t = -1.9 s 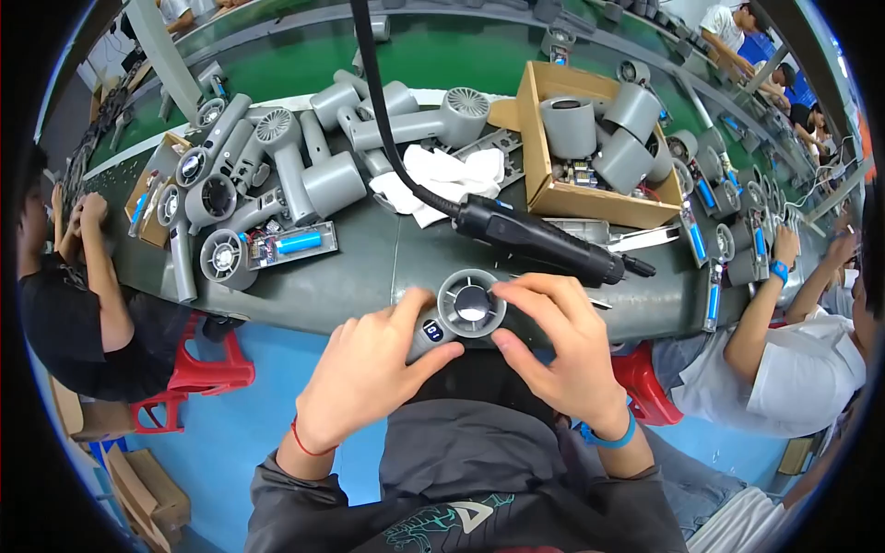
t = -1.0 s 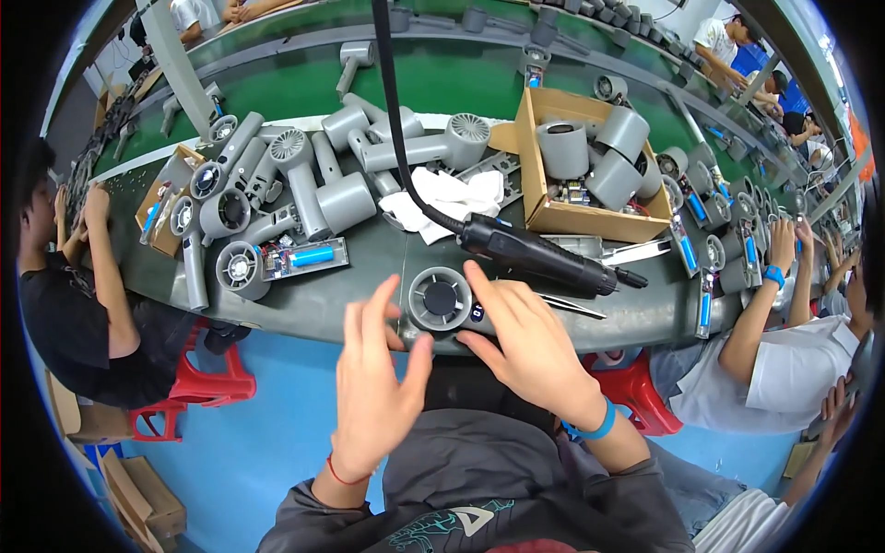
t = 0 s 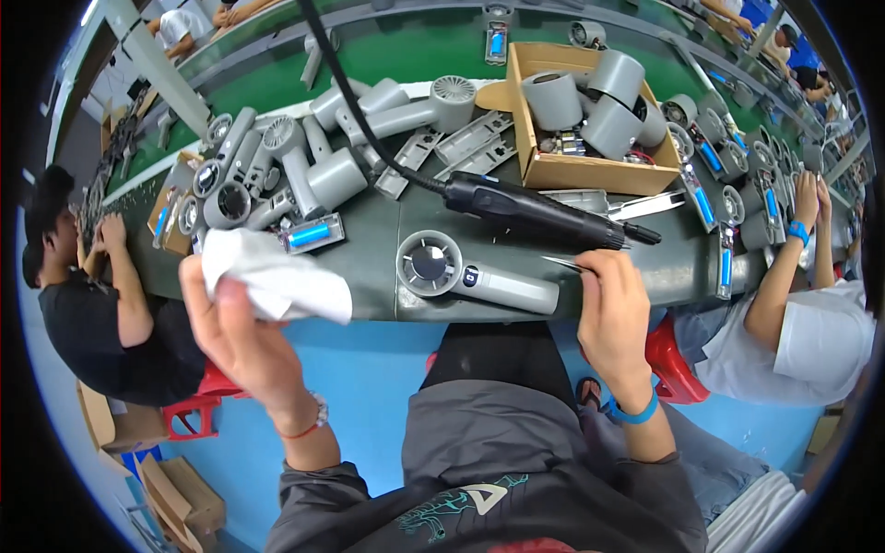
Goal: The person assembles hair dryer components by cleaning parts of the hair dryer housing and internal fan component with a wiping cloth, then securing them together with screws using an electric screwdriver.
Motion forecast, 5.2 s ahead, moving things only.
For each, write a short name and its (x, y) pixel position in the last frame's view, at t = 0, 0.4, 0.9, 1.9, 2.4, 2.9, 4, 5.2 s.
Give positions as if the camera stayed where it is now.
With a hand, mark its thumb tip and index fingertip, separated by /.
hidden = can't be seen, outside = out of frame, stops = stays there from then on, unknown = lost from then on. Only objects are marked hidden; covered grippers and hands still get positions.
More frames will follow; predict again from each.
grey handheld fan (hair dryer body): (467, 276) (467, 276) (467, 276) (459, 258) (459, 260) (458, 262) (449, 259) (451, 253)
white wiping cloth: (274, 279) (494, 373) (461, 293) (471, 298) (474, 292) (477, 287) (468, 289) (471, 300)
metal tweezers: (570, 264) (541, 263) (500, 260) (468, 252) (450, 274) (445, 270) (434, 267) (432, 269)
left hand: (218, 270)/(228, 243) (470, 381)/(473, 359) (462, 305)/(428, 265) (458, 287)/(418, 229) unknown
right hand: (582, 280)/(577, 266) (537, 375)/(531, 347) (506, 258)/(498, 241) (488, 268)/(475, 236) (511, 287)/(496, 269) (513, 289)/(493, 273) (496, 280)/(487, 272) (498, 282)/(492, 273)

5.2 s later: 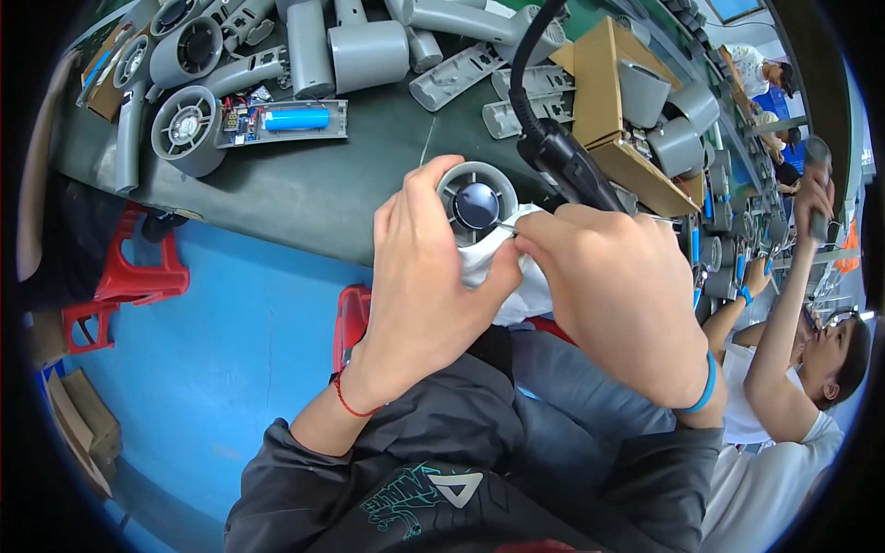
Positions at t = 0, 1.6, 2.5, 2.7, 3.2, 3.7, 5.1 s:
white wiping cloth: (514, 274) (498, 262) (511, 265) (513, 265) (511, 274) (520, 271) (504, 274)
metal tweezers: (510, 229) hidden (501, 227) (505, 228) (515, 221) (525, 213) (542, 219)
round black fan cap: (476, 205) (461, 201) (469, 205) (473, 205) (472, 201) (500, 191) (428, 136)
left hand: (500, 248)/(457, 163) (490, 238)/(448, 163) (496, 240)/(450, 164) (500, 238)/(454, 164) (496, 236)/(451, 161) (500, 236)/(458, 160) (471, 248)/(453, 158)
right hand: (550, 261)/(545, 249) (540, 256)/(527, 240) (529, 249)/(529, 241) (529, 251)/(529, 238) (525, 244)/(529, 235) (534, 227)/(533, 220) (511, 246)/(539, 186)

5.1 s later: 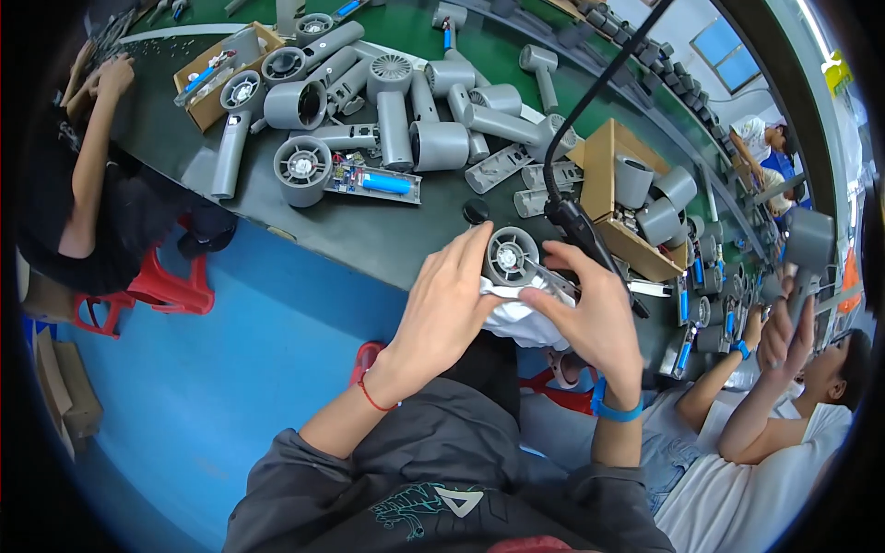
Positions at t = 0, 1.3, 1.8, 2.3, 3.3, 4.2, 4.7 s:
grey handheld fan (hair dryer body): (517, 263) (478, 270) (509, 299) (529, 288) (536, 288) stops
white wiping cloth: (523, 317) (420, 154) stops
metal tweezers: (553, 278) (555, 285) (532, 252) stops
black electric screwdriver: (584, 238) (584, 238) (590, 237) (695, 207) (638, 240) (664, 250) (653, 255)
left hand: (499, 295)/(493, 227) (463, 300)/(454, 266) (497, 322)/(486, 288) (511, 313)/(504, 278) (519, 316)/(510, 288) stops
right hand: (529, 294)/(551, 252) (554, 307)/(560, 279) (590, 274)/(622, 233) (741, 202)/(684, 164) (757, 257)/(665, 181) (781, 263)/(708, 192) (760, 284)/(684, 211)

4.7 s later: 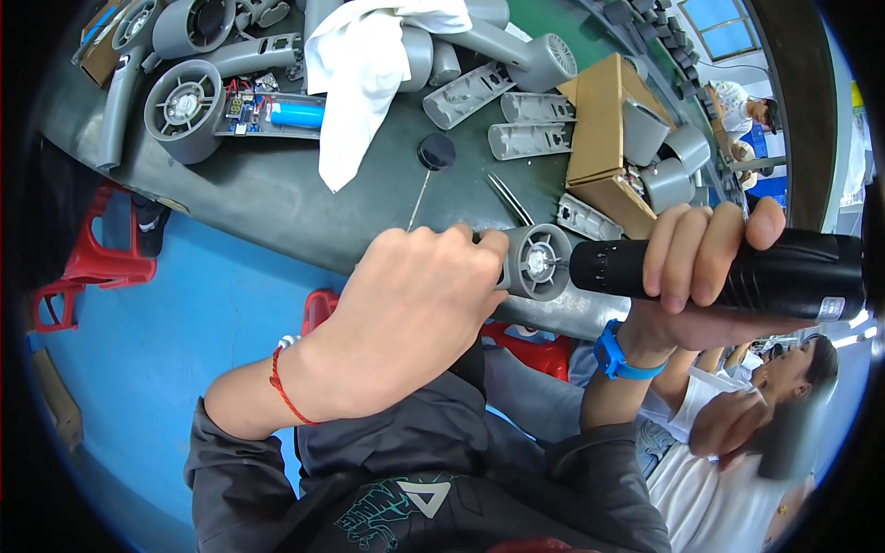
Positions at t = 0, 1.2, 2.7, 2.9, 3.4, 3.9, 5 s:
grey handheld fan (hair dryer body): (520, 263) (523, 264) hidden hidden hidden (721, 400) hidden
black electric screwdriver: (716, 271) (689, 275) (702, 257) (691, 245) (681, 221) (643, 179) (713, 259)
left hand: (493, 299)/(483, 258) (491, 303)/(479, 267) (160, 455)/(269, 330) unknown
right hand: (813, 331)/(762, 218) (789, 324)/(762, 250) (743, 312)/(658, 203) (739, 299)/(648, 194) (721, 273)/(641, 177) (694, 183)/(612, 138) (751, 288)/(687, 200)

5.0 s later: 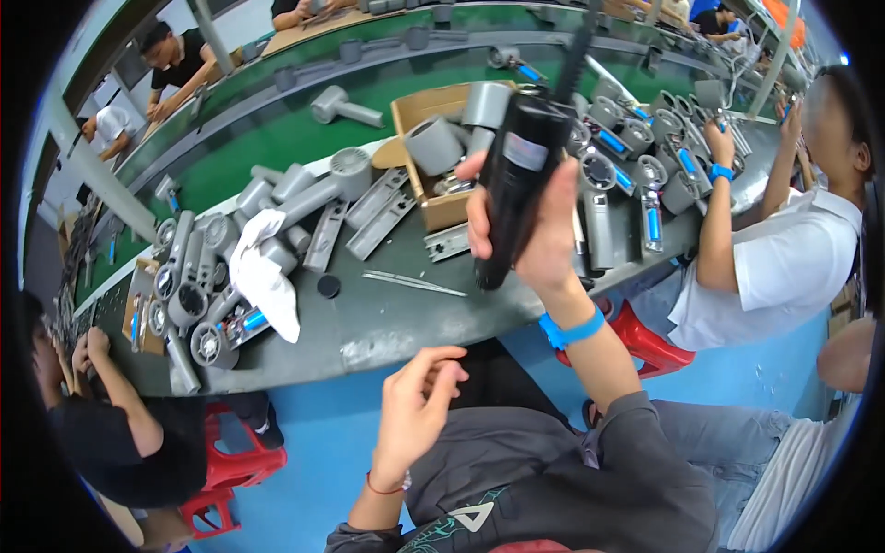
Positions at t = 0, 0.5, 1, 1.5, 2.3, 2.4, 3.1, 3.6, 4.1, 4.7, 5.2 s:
grey handheld fan (hair dryer body): (597, 207) (582, 178) (463, 290) (383, 359) (388, 362) (395, 362) (372, 364) (395, 322) (373, 349) (334, 330) (334, 330)
white wiping cloth: (263, 274) (263, 274) (263, 274) (263, 274) (263, 274) (263, 274) (263, 274) (263, 274) (222, 236) (412, 374) (400, 341)
metal tweezers: (413, 283) (413, 283) (413, 283) (413, 283) (413, 283) (413, 283) (379, 275) (435, 299) (405, 331) (474, 315) (427, 289)
black electric screwdriver: (520, 182) (693, 280) (604, 270) (441, 189) (456, 240) stops
left hand: (452, 367)/(459, 355) (607, 219)/(571, 206) (466, 323)/(463, 289) (394, 374)/(382, 377) (404, 373)/(405, 367) (410, 373)/(412, 364) (417, 384)/(405, 352) (435, 398)/(452, 376) (208, 263)/(200, 252) (423, 391)/(404, 367) (417, 394)/(388, 360)
right hand: (586, 157)/(455, 170) (747, 293)/(641, 260) (661, 256)/(580, 235) (432, 197)/(436, 212) (455, 281)/(453, 241) (439, 342)/(426, 299) (409, 288)/(397, 270) (436, 338)/(429, 294) (417, 356)/(400, 323) (432, 348)/(418, 325) (401, 299)/(403, 289)

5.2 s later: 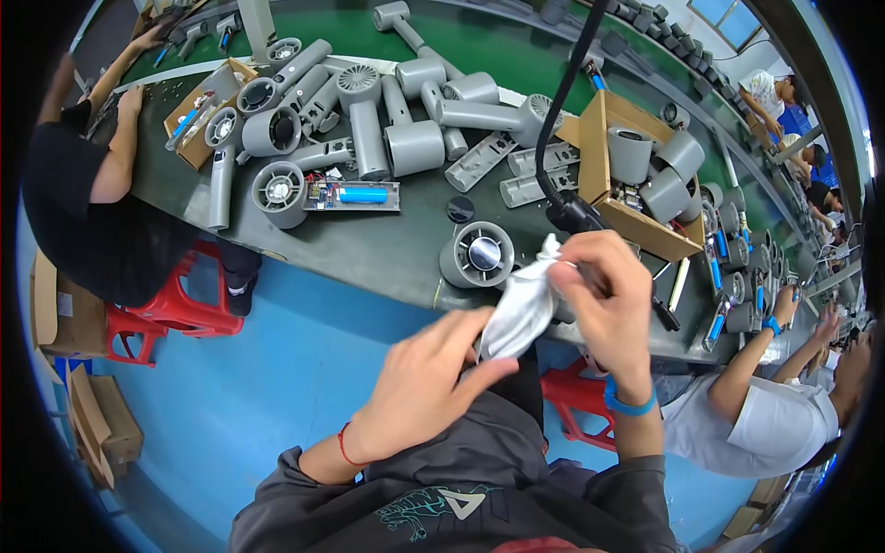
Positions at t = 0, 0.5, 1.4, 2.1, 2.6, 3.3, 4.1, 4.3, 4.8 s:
white wiping cloth: (520, 307) (519, 307) (524, 301) (536, 297) (534, 300) (528, 308) (529, 301) stops
metal tweezers: (592, 279) (554, 277) (532, 268) (519, 275) stops
left hand: (509, 366)/(496, 319) (509, 287)/(483, 224) (501, 279)/(465, 217) (505, 289)/(472, 216) (494, 291)/(469, 218) (484, 291)/(466, 218) (496, 289)/(466, 228) (509, 296)/(468, 233) (492, 295)/(464, 227)
right hand: (557, 273)/(566, 264) (536, 283)/(527, 251) (544, 283)/(529, 266) (544, 288)/(536, 274) (537, 287)/(532, 271) (552, 295)/(530, 274) (537, 290)/(536, 277) (547, 293)/(536, 281) (546, 289)/(538, 277)

